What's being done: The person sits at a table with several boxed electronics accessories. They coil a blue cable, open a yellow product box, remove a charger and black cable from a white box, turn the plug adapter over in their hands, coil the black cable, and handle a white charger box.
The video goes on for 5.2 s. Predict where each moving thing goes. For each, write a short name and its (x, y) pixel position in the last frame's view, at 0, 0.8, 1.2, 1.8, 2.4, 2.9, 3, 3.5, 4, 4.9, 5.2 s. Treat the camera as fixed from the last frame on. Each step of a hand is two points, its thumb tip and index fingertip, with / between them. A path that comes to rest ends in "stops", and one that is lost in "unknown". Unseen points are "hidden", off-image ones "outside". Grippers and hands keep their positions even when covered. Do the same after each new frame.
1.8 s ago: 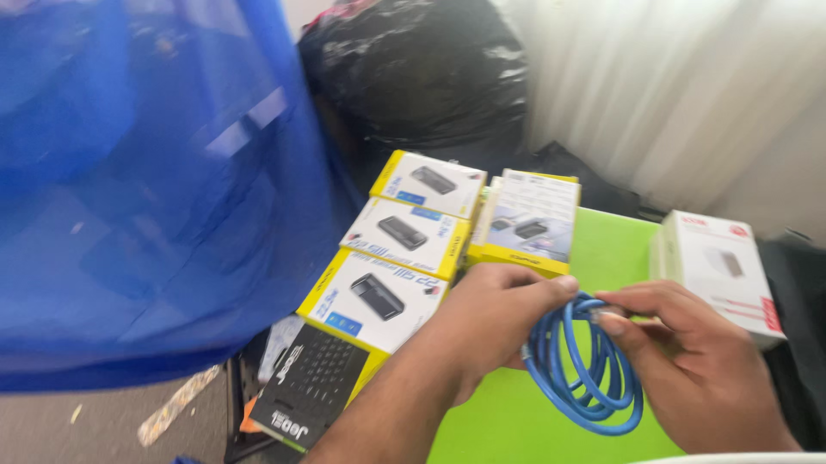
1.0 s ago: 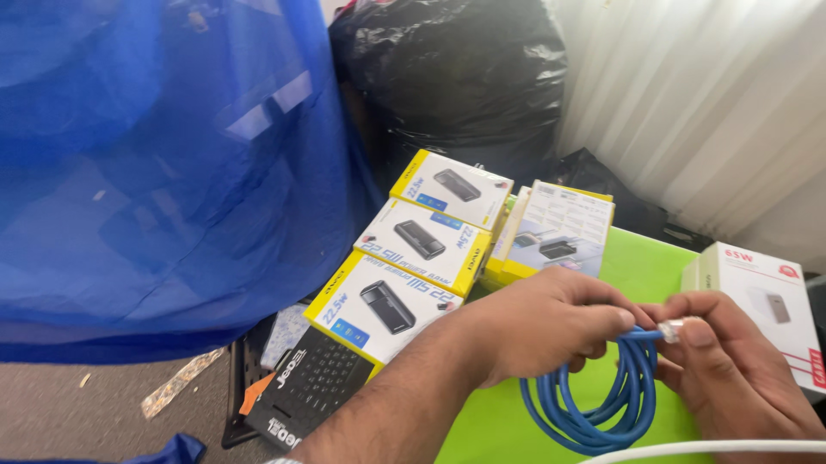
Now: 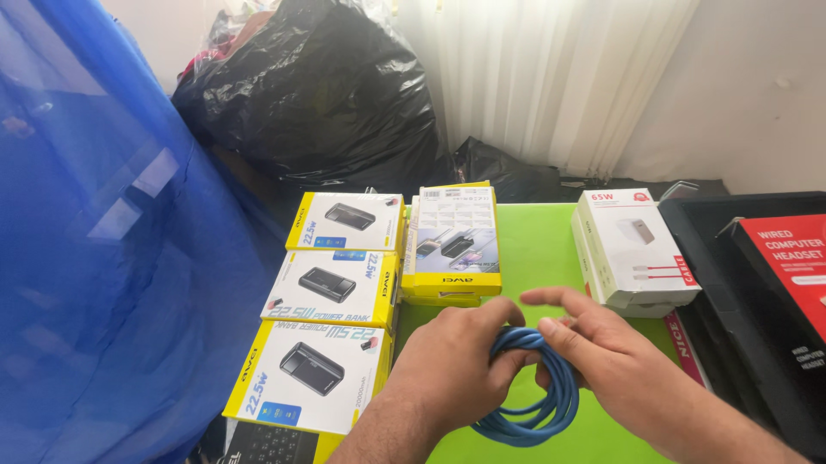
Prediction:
coiled blue cable: (529, 389) (557, 365) (583, 370) (593, 379) (626, 399) (627, 386) (633, 389) (654, 374) (651, 370) (645, 362) (624, 361)
yellow and white power bank box: (454, 240) (454, 240) (454, 225) (485, 231) (515, 411) (497, 392) (494, 386) (497, 369) (511, 365) (506, 357) (492, 374)
left hand: (524, 355)/(512, 337) (483, 268)/(448, 231) (471, 279)/(422, 227) (458, 278)/(450, 247) (462, 380)/(451, 360) outside/(554, 363) outside/(548, 359) (521, 454)/(534, 321) (513, 455)/(544, 314) (529, 422)/(560, 410) (501, 456)/(534, 441)
right hand: (546, 329)/(529, 311) (579, 333)/(568, 346) (607, 343)/(587, 358) (619, 355)/(603, 369) (661, 389)/(639, 381) (655, 377)/(643, 369) (647, 370)/(681, 343) (564, 378)/(563, 352) (592, 368)/(578, 310) (660, 344)/(655, 324) (652, 364)/(649, 321)

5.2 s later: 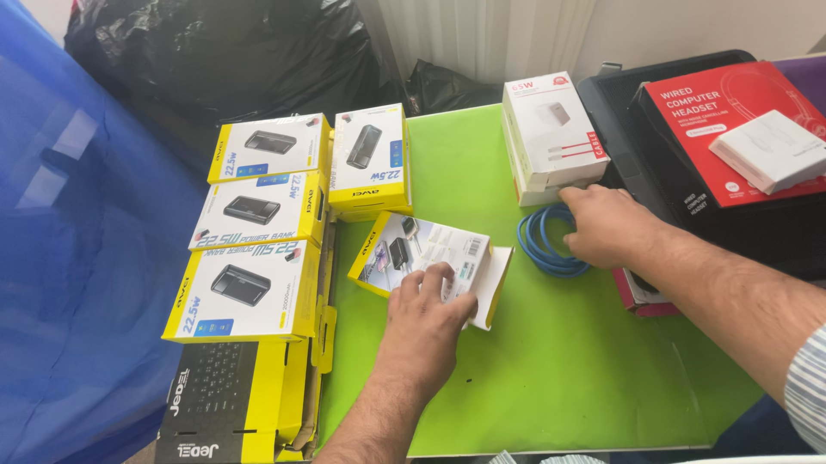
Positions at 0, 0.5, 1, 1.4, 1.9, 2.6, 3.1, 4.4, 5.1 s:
coiled blue cable: (552, 241) (539, 256) (542, 283) (501, 299) (507, 301) (504, 315) (503, 322) (501, 321) (503, 315)
yellow and white power bank box: (426, 266) (423, 271) (414, 269) (421, 258) (429, 258) (431, 259) (444, 261) (440, 249) (432, 255)
left hand: (439, 330)/(466, 313) (461, 347)/(451, 343) (439, 328)/(408, 267) (459, 296)/(404, 265) (468, 321)/(431, 263) (468, 317)/(459, 300) (472, 330)/(469, 316) (510, 373)/(493, 304) (515, 351)/(489, 310)
right hand: (574, 238)/(572, 202) (542, 269)/(551, 218) (561, 264)/(559, 268) (521, 254)/(517, 272) (523, 258)/(508, 270) (513, 274)/(502, 279) (515, 276)/(532, 278) (496, 343)/(497, 284) (514, 319)/(502, 290)

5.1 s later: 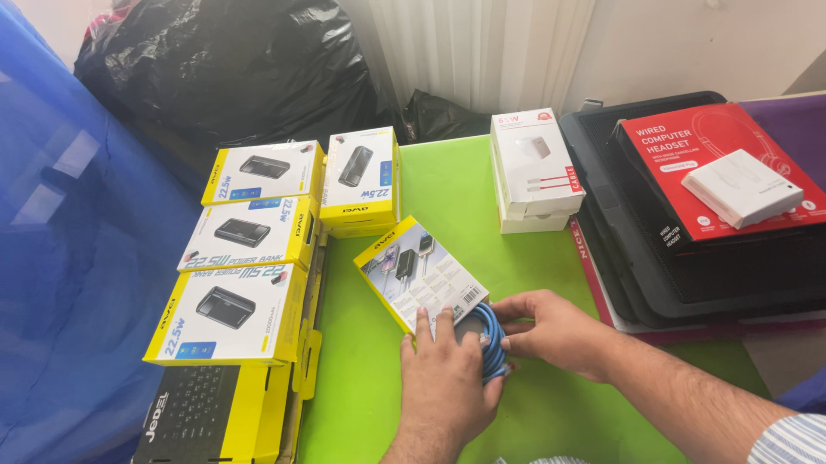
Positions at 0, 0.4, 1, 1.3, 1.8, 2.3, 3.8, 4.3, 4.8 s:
left hand: (496, 378)/(471, 335) (501, 353)/(472, 336) (490, 344)/(483, 329) (490, 349)/(476, 294) (498, 356)/(482, 281) (487, 351)/(486, 279) (473, 359)/(470, 285) (476, 328)/(472, 314) (471, 344)/(470, 329)
right hand: (495, 345)/(486, 314) (504, 335)/(487, 302) (502, 315)/(484, 307) (494, 334)/(491, 318) (481, 340)/(490, 333) (485, 329)/(501, 336) (469, 334)/(470, 343) (486, 313)/(495, 315) (480, 325)/(490, 317)

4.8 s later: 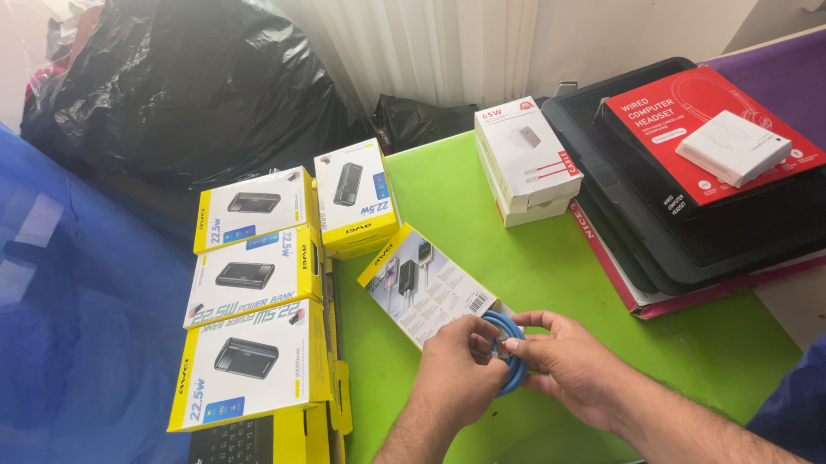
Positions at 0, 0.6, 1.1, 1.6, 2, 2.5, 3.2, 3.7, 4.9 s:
coiled blue cable: (503, 351) (506, 354) (500, 349) (505, 342) (534, 324) (539, 318) (529, 346) (538, 323) (528, 285)
yellow and white power bank box: (426, 286) (426, 286) (426, 286) (429, 284) (443, 283) (435, 285) (453, 272) (455, 245) (461, 245)
left hand: (501, 358)/(495, 341) (502, 355)/(487, 348) (494, 360)/(501, 340) (470, 336)/(425, 274) (468, 317)/(425, 276) (469, 345)/(416, 294) (461, 330)/(425, 289) (450, 329)/(432, 264) (478, 304)/(438, 253)
right hand: (506, 336)/(509, 324) (515, 338)/(514, 327) (495, 333)/(499, 328) (513, 333)/(524, 320) (550, 320)/(559, 306) (565, 312)/(559, 297) (548, 326)/(538, 324) (556, 303)/(542, 286) (553, 308)/(518, 259)

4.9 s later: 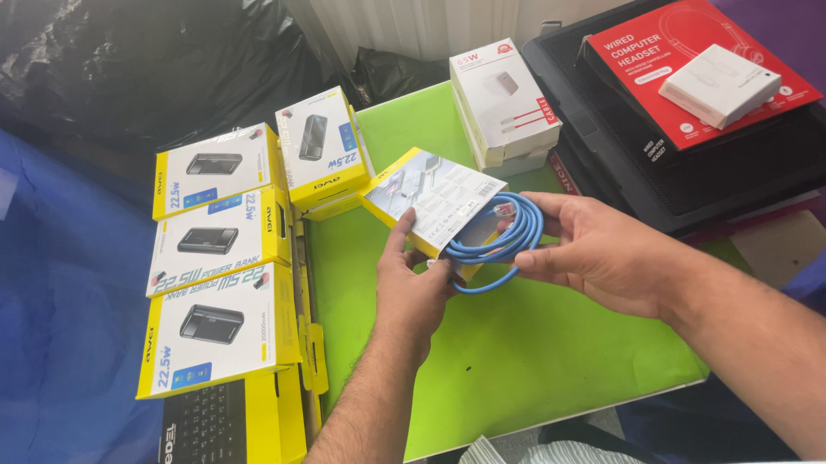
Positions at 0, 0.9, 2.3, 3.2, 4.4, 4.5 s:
coiled blue cable: (497, 240) (474, 240) (453, 256) hidden hidden hidden
yellow and white power bank box: (434, 204) (426, 215) (434, 233) (425, 201) stops
left hand: (449, 263)/(410, 213) (472, 266)/(429, 225) (415, 270)/(404, 237) (373, 198)/(373, 193) (368, 190)/(378, 196) (374, 183)/(383, 198)
right hand: (520, 262)/(488, 214) (508, 242)/(516, 195) (483, 245)/(485, 228) (470, 190)/(462, 145) (442, 205)/(439, 152) (441, 208)/(440, 153)

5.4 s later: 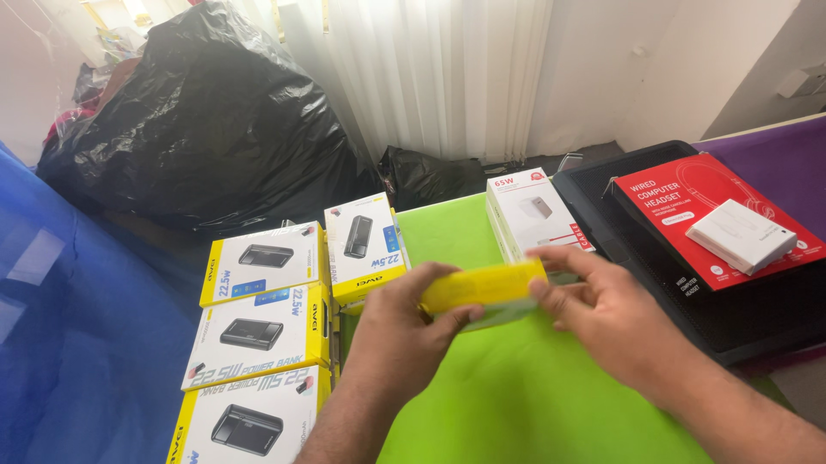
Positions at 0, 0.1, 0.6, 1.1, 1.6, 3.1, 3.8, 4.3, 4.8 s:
yellow and white power bank box: (484, 294) (480, 272) (502, 267) (512, 287) (516, 279) (474, 315) (520, 311) (541, 343) (537, 334)
left hand: (479, 311)/(455, 276) (471, 287)/(447, 254) (456, 277)/(435, 239) (449, 295)/(457, 242) (425, 271)/(416, 230) (412, 287)/(407, 275) (437, 269)/(432, 236) (444, 311)/(451, 275) (445, 302)/(448, 265)
right hand: (532, 287)/(522, 258) (566, 253)/(542, 261) (550, 278)/(541, 252) (590, 263)/(561, 264) (609, 255)/(590, 241) (529, 332)/(525, 292) (579, 292)/(540, 282) (605, 309)/(564, 295) (608, 284)/(546, 297)

